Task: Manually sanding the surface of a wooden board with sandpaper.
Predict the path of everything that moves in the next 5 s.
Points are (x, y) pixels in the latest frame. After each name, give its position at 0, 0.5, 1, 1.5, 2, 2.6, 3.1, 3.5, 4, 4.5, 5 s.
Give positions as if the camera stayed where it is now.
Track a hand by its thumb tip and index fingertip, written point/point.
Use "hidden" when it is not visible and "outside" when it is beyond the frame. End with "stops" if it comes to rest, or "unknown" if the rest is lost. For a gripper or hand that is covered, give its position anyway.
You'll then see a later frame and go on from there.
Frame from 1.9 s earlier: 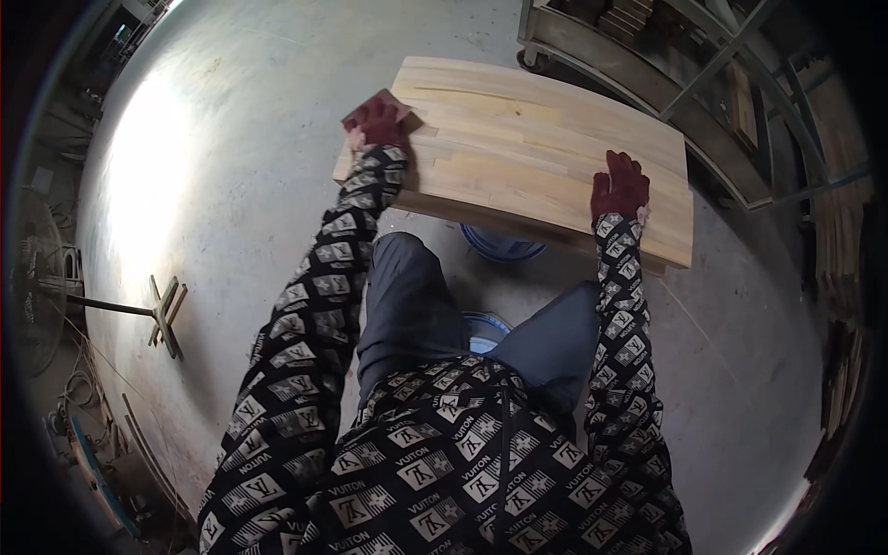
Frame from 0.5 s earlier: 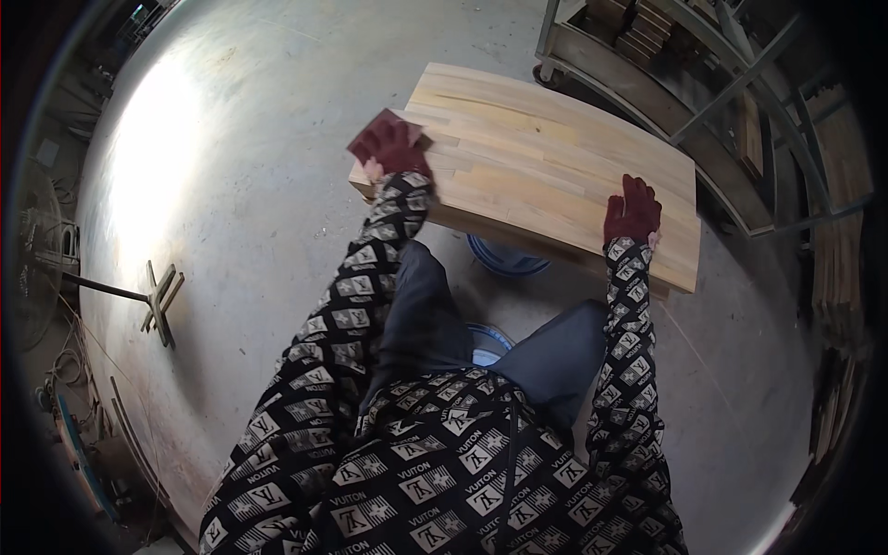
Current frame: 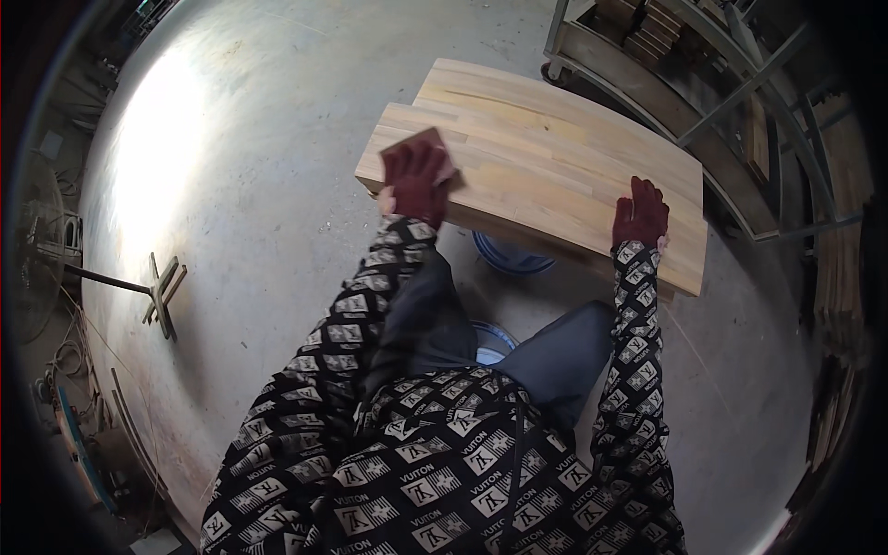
reddish-brown sandpaper sheet: (420, 164) (569, 213) (475, 131) (407, 133) (568, 195) (559, 205) (392, 133) (558, 186) (517, 144) (387, 158) (508, 207)
left hand: (451, 185)/(449, 154) (574, 251)/(585, 213) (504, 143)/(493, 120) (445, 145)/(434, 121) (574, 228)/(580, 192) (567, 234)/(571, 195) (430, 137)/(413, 115) (562, 219)/(573, 184) (536, 166)/(532, 135) (423, 175)/(413, 145) (519, 242)/(531, 202)

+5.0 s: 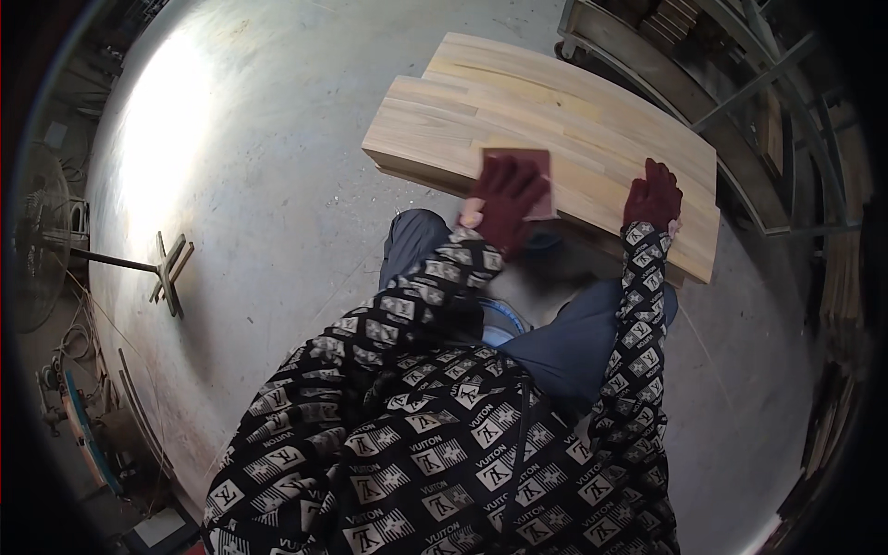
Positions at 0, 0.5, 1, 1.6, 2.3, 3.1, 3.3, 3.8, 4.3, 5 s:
reddish-brown sandpaper sheet: (516, 183) (559, 178) (388, 109) (430, 109) (445, 118) (398, 95) (497, 111) (403, 134) (594, 195) (677, 218)
left hand: (526, 218)/(540, 179) (568, 210)/(574, 170) (429, 113)/(413, 89) (463, 131)/(458, 99) (476, 139)/(469, 108) (427, 102)/(419, 82) (520, 131)/(512, 100) (434, 157)/(433, 123) (604, 228)/(615, 191) (491, 99)/(483, 68)
right hand: (643, 179)/(650, 158) (645, 178)/(652, 160) (646, 180)/(652, 162) (644, 179)/(651, 161) (643, 179)/(649, 161) (646, 179)/(652, 162) (644, 179)/(652, 159) (645, 179)/(652, 161) (643, 178)/(650, 160) (663, 238)/(669, 196)

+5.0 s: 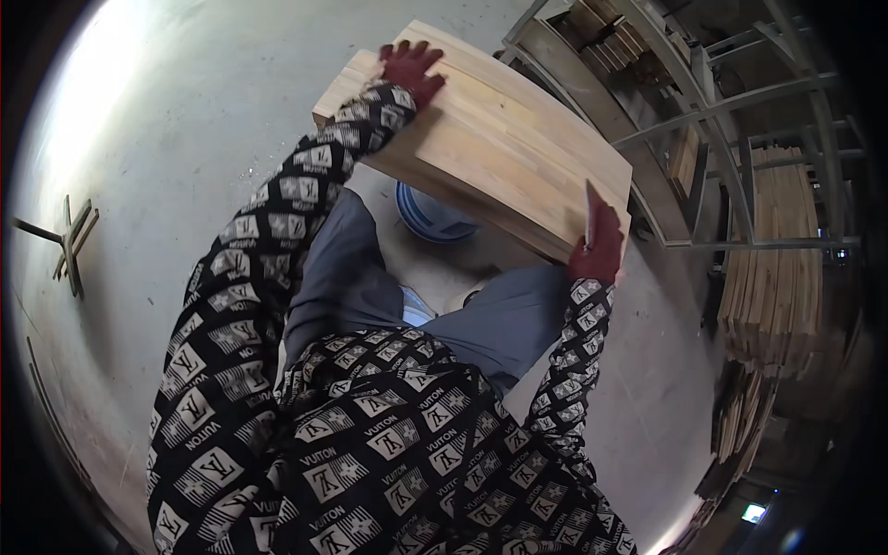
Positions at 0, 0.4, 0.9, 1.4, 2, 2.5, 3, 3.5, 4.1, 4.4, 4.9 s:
reddish-brown sandpaper sheet: (598, 218) (501, 178) (613, 255) (498, 174) (457, 125) (609, 214) (574, 218) (500, 177) (538, 156) (541, 164) (478, 135)
left hand: (445, 88)/(444, 59) (420, 79)/(413, 62) (416, 76)/(410, 61) stops
right hand: (583, 234)/(593, 198) (481, 197)/(493, 167) (592, 255)/(606, 241) (475, 189)/(487, 162) (441, 140)/(443, 107) (590, 200)/(607, 188) (549, 222)/(566, 202) (474, 193)/(492, 161) (507, 158)/(521, 133) (514, 171)/(526, 144) (469, 147)/(477, 118)

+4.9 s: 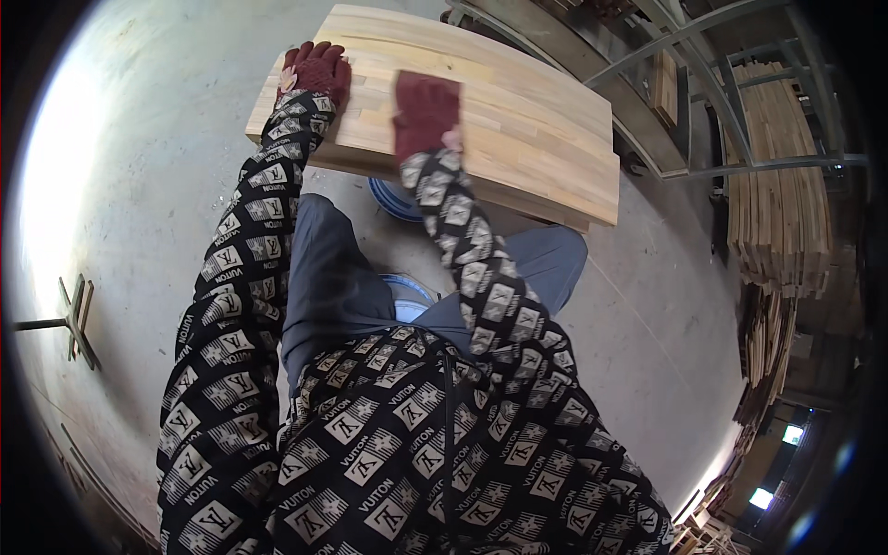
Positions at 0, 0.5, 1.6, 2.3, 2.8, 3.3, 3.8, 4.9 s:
reddish-brown sandpaper sheet: (429, 107) (600, 165) (400, 131) (434, 148) (575, 175) (591, 173) (453, 127) (593, 154)
right hand: (423, 121)/(423, 89) (581, 151)/(591, 135) (393, 151)/(396, 114) (415, 175)/(425, 133) (550, 166)/(570, 153) (569, 168)/(580, 148) (440, 145)/(445, 113) (577, 138)/(589, 128)

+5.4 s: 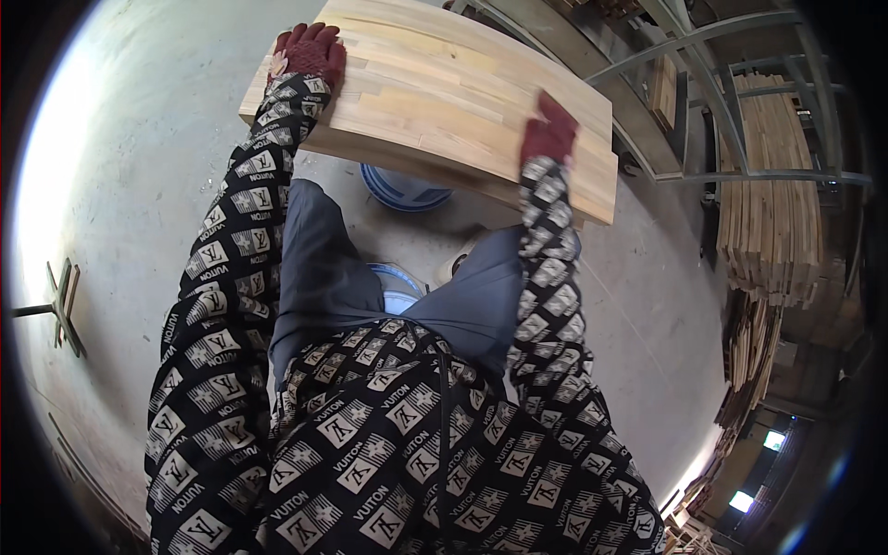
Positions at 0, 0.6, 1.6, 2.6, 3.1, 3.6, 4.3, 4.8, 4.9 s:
reddish-brown sandpaper sheet: (554, 123) (442, 126) (611, 197) (466, 131) (601, 193) (519, 145) (492, 121) (471, 109) (437, 104)
right hand: (530, 125)/(543, 103) (417, 161)/(422, 125) (595, 184)/(608, 168) (430, 147)/(450, 114) (580, 178)/(597, 162) (495, 156)/(507, 129) (473, 135)/(486, 103) (453, 121)/(472, 95) (417, 126)/(433, 92)

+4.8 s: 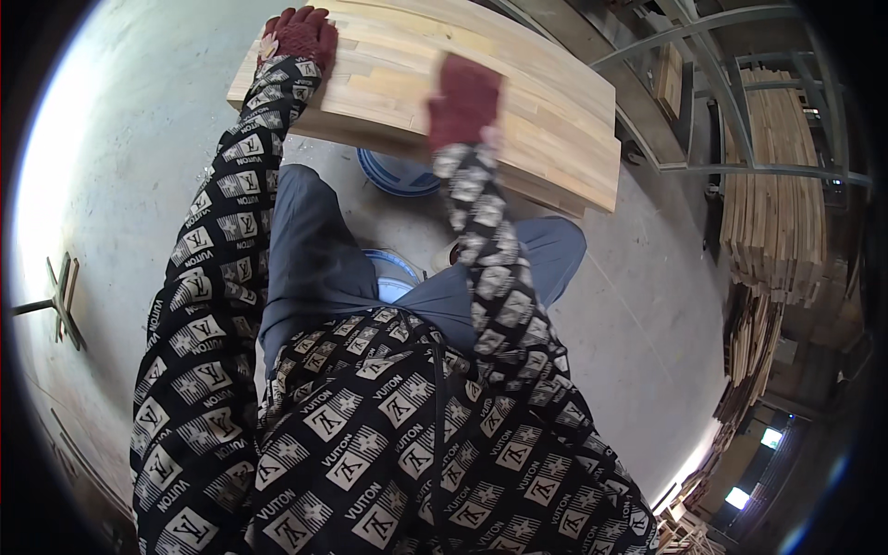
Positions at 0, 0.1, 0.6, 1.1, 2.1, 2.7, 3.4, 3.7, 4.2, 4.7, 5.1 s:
reddish-brown sandpaper sheet: (469, 92) (434, 86) (585, 136) (598, 154) (547, 145) (608, 184) (607, 175) (447, 118) (601, 178) (569, 148) (458, 113)
right hand: (451, 104)/(470, 78) (414, 109)/(429, 74) (569, 132)/(587, 115) (579, 149)/(589, 127) (515, 146)/(536, 125) (584, 164)/(599, 149) (586, 160)/(601, 145) (418, 142)/(440, 103) (577, 164)/(597, 144) (547, 145)/(556, 120) (440, 124)/(447, 97)

